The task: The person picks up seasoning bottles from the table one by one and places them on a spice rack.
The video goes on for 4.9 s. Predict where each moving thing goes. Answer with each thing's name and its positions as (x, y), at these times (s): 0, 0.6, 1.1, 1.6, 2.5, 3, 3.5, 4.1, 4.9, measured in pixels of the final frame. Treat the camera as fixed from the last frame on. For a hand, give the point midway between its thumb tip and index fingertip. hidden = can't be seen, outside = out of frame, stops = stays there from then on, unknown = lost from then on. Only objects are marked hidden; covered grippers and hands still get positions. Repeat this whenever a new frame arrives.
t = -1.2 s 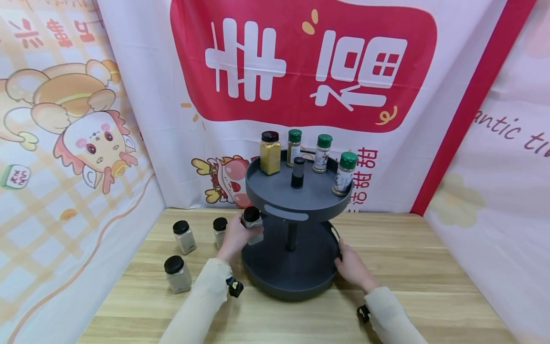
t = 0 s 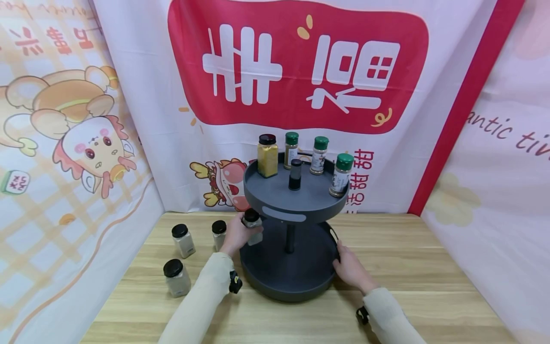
left hand: (253, 222) (254, 223) (254, 227) (254, 227) (246, 224) (240, 233) (233, 250) (225, 266) (196, 287)

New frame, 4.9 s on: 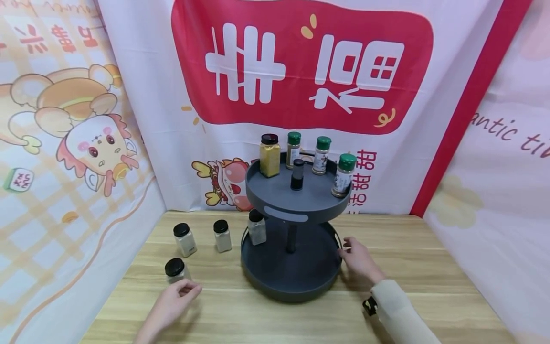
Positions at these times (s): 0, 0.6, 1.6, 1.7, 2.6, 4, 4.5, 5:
black-capped square seasoning bottle: (178, 272) (178, 272) (178, 275) (178, 275) (179, 275) (194, 265) (214, 250) (227, 245)
left hand: (197, 286) (177, 289) (179, 271) (179, 271) (182, 270) (197, 259) (216, 245) (228, 241)

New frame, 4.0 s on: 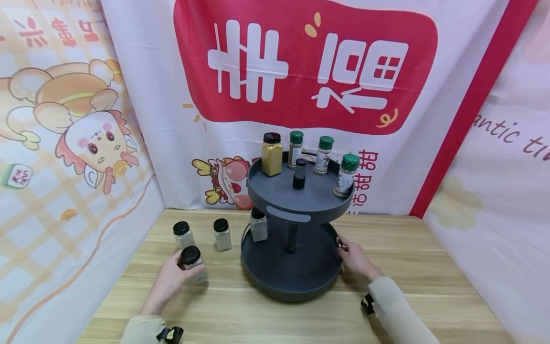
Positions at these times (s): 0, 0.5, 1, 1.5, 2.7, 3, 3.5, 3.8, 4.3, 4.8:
black-capped square seasoning bottle: (194, 264) (215, 249) (227, 244) (239, 239) (249, 239) (252, 239) (252, 241) stops
left hand: (198, 258) (217, 244) (229, 240) (240, 238) (250, 238) (252, 239) stops

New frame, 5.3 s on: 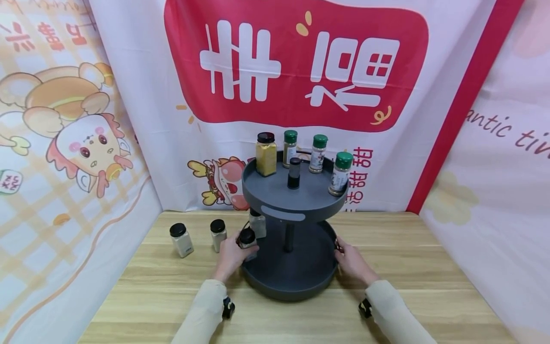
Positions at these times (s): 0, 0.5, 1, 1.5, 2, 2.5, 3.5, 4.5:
left hand: (250, 242) (249, 238) (245, 237) (234, 238) (215, 236) (207, 234) (213, 228) (219, 230)
right hand: (331, 242) (331, 242) (331, 243) (331, 246) (331, 249) (330, 253) (328, 232) (329, 231)

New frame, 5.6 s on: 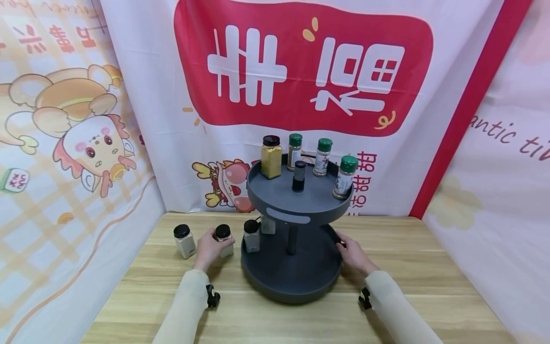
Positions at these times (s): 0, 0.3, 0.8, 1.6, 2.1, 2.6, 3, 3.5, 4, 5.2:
black-capped square seasoning bottle: (224, 240) (225, 241) (224, 242) (224, 243) (227, 240) (233, 236) (241, 236) (249, 238) (251, 242) (251, 246)
left hand: (224, 237) (225, 238) (225, 240) (224, 240) (228, 236) (234, 233) (242, 233) (251, 236) (253, 239) (253, 245)
right hand: (332, 236) (332, 236) (333, 236) (332, 239) (335, 241) (336, 244) (336, 245) stops

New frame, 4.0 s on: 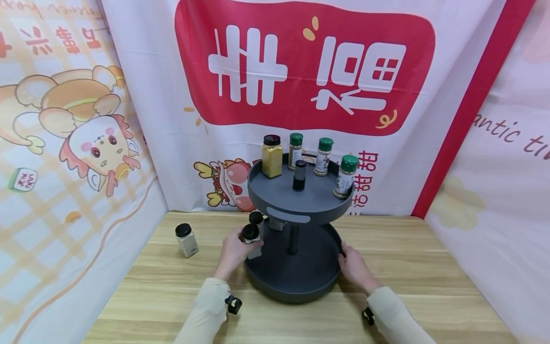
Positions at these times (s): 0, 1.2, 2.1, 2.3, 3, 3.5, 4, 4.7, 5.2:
left hand: (254, 238) (254, 244) (253, 241) (253, 241) (243, 237) (220, 238) (201, 246) (176, 238) (182, 233)
right hand: (336, 246) (337, 249) (336, 250) (336, 250) (334, 254) (337, 248) (337, 238) (334, 230) (331, 227)

